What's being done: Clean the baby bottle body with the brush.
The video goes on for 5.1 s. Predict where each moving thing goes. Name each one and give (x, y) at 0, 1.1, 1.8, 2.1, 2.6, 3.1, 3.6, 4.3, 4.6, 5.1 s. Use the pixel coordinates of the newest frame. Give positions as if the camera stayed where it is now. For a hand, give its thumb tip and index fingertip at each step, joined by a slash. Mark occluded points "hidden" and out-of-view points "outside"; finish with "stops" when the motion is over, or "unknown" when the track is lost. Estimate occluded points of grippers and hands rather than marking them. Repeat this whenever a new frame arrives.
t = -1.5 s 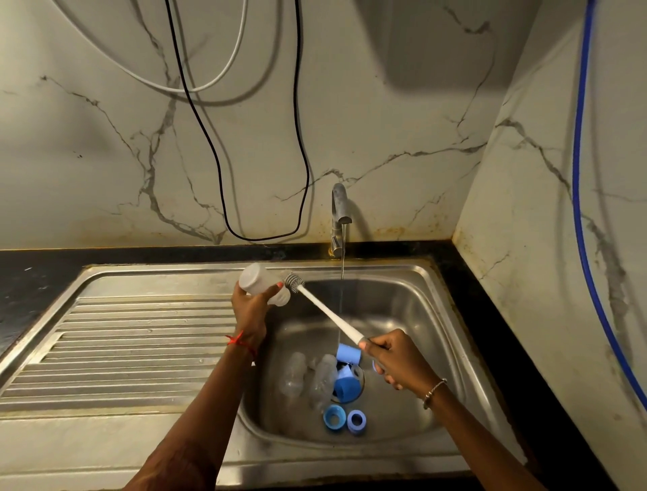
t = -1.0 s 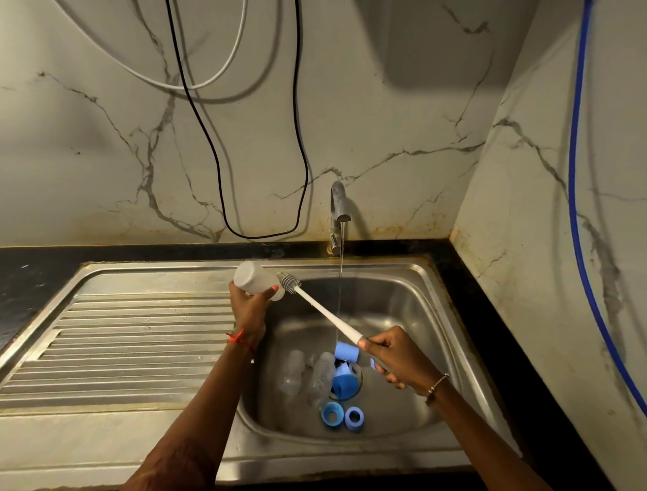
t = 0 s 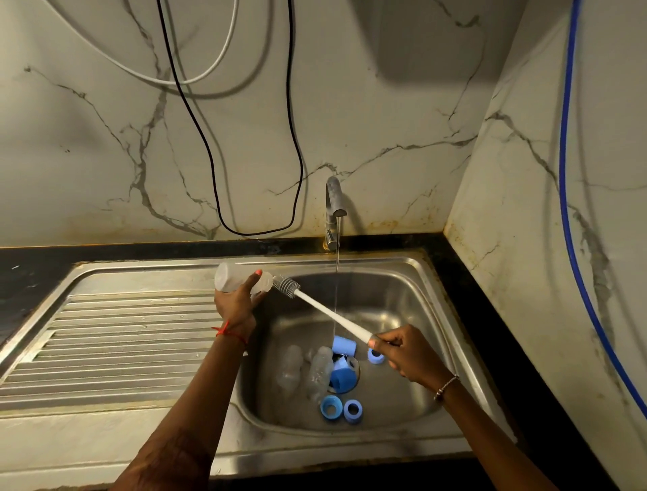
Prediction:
translucent baby bottle: (242, 279) (256, 283) (262, 281) (261, 284) (266, 284) (264, 279) (264, 284) (269, 286) (274, 285) (269, 282)
white and grey bottle brush: (339, 319) (346, 320) (348, 315) (347, 314) (349, 316) (352, 317) (357, 321) (358, 321) (358, 318) (356, 323)
left hand: (261, 272)/(240, 279) (276, 279)/(257, 276) (282, 276)/(259, 276) (276, 275)/(259, 279) (271, 278)/(272, 278) (275, 273)/(269, 277) (283, 276)/(266, 283) (290, 278)/(257, 286) (294, 285)/(269, 286) (293, 285)/(254, 282)
right hand: (370, 338)/(375, 358) (374, 337)/(386, 358) (375, 332)/(383, 352) (376, 333)/(392, 356) (381, 336)/(398, 359) (388, 338)/(410, 362) (393, 343)/(411, 356) (393, 343)/(412, 360) (392, 340)/(405, 355) (389, 347)/(396, 361)

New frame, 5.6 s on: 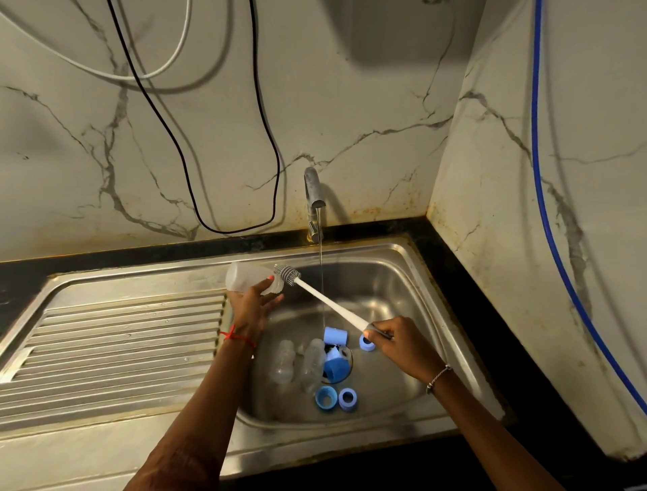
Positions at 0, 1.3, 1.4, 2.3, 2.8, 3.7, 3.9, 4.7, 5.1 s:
translucent baby bottle: (253, 278) (267, 286) (267, 286) (303, 273) (302, 269) (314, 264) (318, 264) (325, 255) (312, 245)
white and grey bottle brush: (337, 308) (344, 311) (345, 314) (376, 291) (372, 302) (370, 303) (370, 303) (374, 303) (375, 303)
left hand: (273, 280)/(252, 279) (269, 278)/(276, 281) (269, 282)/(281, 282) (312, 267)/(309, 274) (314, 270)/(309, 270) (324, 270)/(316, 265) (328, 270)/(320, 264) (327, 268)/(324, 245) (321, 254)/(314, 241)
right hand: (365, 328)/(373, 343) (372, 335)/(387, 356) (373, 337)/(384, 356) (386, 320)/(399, 340) (385, 334)/(394, 346) stops

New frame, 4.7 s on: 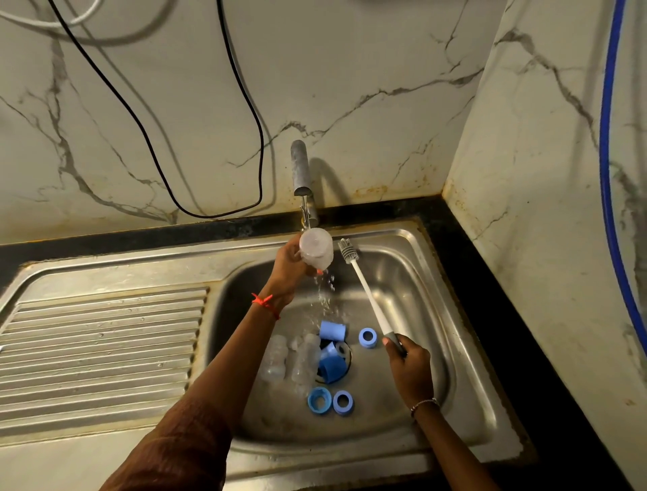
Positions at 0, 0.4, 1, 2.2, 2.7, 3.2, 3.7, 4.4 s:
translucent baby bottle: (316, 248) (300, 239) (299, 249) (306, 265) (292, 277) (273, 280) (307, 271) (276, 287)
left hand: (319, 264)/(316, 236) (307, 253)/(304, 231) (289, 241)/(310, 253) (297, 254)/(313, 272) (297, 274)/(274, 266) (285, 283)/(257, 267) (298, 263)/(312, 280) (286, 298)/(266, 273)

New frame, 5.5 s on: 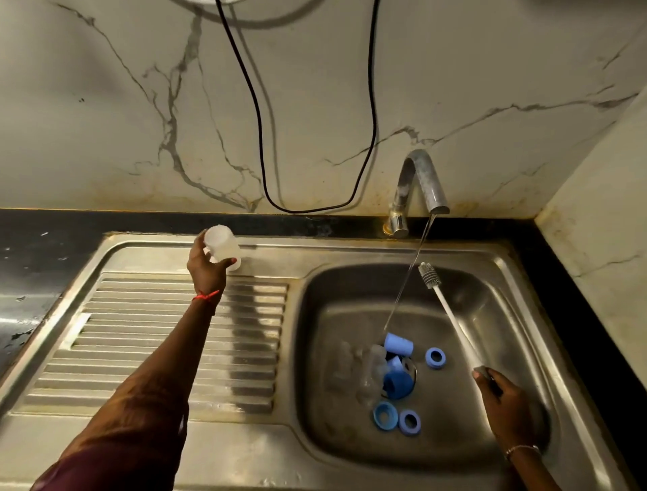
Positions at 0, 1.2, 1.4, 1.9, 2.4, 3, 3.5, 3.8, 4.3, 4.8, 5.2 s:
white and grey bottle brush: (460, 334) (470, 330) (466, 329) (461, 329) (459, 333) (459, 331) (461, 331) (463, 332) (455, 338) (446, 351) (468, 355)
translucent baby bottle: (372, 373) (374, 361) (375, 363) (399, 280) (414, 274) (410, 275) (404, 260) (387, 300) (354, 345) (338, 293) (343, 291)
left hand: (237, 262)/(212, 233) (385, 371)/(369, 345) (382, 379)/(371, 350) (400, 283)/(399, 271) (413, 289)/(409, 259) (406, 292)/(406, 256) (407, 279)/(403, 247) (391, 309)/(376, 280) (365, 330)/(341, 324) (336, 277)/(320, 279) (335, 273)/(321, 272)
right hand: (481, 370)/(473, 372) (485, 365)/(484, 370) (482, 365)/(479, 372) (477, 367)/(474, 376) (476, 368)/(476, 384) (473, 370)/(478, 386) (474, 367)/(477, 381) (475, 367)/(481, 385) (467, 370)/(478, 391) (486, 380)/(489, 386) (509, 384)/(512, 393)

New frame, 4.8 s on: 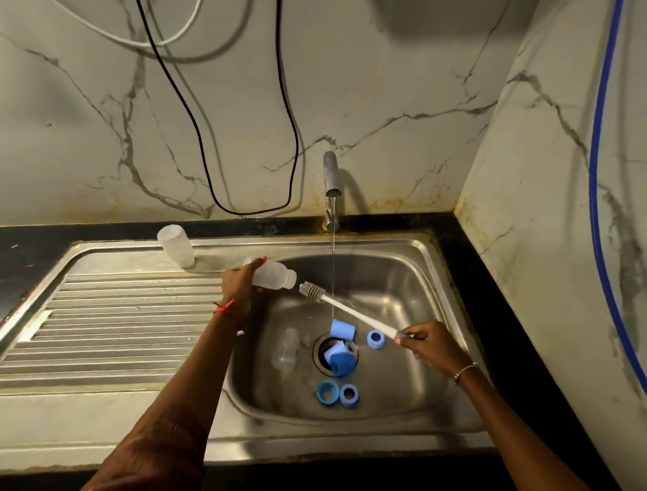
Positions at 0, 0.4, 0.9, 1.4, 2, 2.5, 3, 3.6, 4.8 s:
white and grey bottle brush: (364, 318) (372, 314) (354, 305) (340, 298) (329, 299) (315, 300) (323, 298) (322, 293) (319, 297)
translucent baby bottle: (270, 274) (272, 270) (293, 266) (284, 248) (266, 248) (259, 242) (263, 246) (252, 252) (256, 244)
left hand: (266, 259)/(257, 265) (262, 254)/(256, 258) (286, 254)/(284, 251) (268, 240)/(274, 238) (246, 237)/(258, 237) (234, 223)/(257, 223) (236, 230)/(264, 234) (241, 237)/(245, 238) (244, 219)/(254, 223)
right hand: (396, 339)/(398, 344) (406, 334)/(406, 340) (384, 327)/(381, 332) (365, 326)/(361, 326) (361, 323)/(362, 336) (337, 325)/(328, 332) (353, 327)/(347, 323) (349, 316)/(353, 311) (345, 323)/(337, 331)

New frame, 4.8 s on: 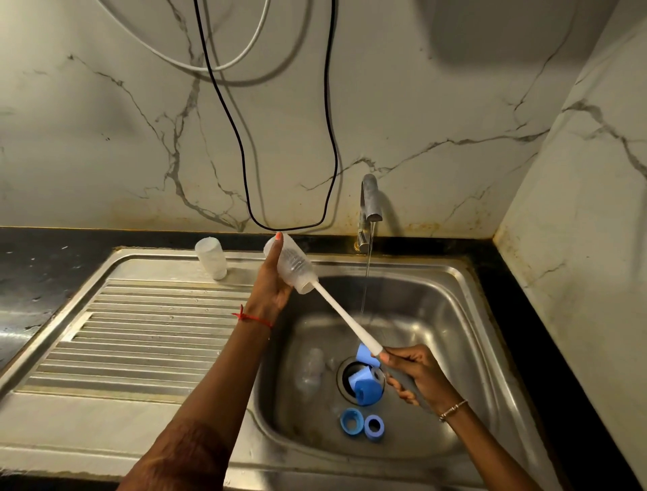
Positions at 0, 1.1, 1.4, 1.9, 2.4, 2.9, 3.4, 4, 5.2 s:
white and grey bottle brush: (353, 324) (357, 318) (373, 312) (383, 318) (391, 310) (375, 319) (369, 312) (374, 314) (373, 319)
translucent baby bottle: (291, 263) (289, 261) (281, 270) (285, 270) (287, 278) (291, 272) (298, 280) (295, 281) (304, 284)
left hand: (282, 239)/(290, 241) (295, 258)/(285, 256) (290, 264)/(273, 266) (294, 263)/(281, 266) (293, 272)/(281, 271) (300, 269)/(280, 263) (298, 273)/(304, 272) (295, 260)/(310, 268) (294, 269)/(318, 276)
right hand: (380, 354)/(371, 362) (384, 348)/(382, 351) (408, 343)/(410, 328) (413, 340)/(421, 339) (423, 336)/(449, 358) (406, 350)/(421, 369) (398, 342)/(411, 358) (402, 341)/(413, 352) (410, 343)/(414, 334)

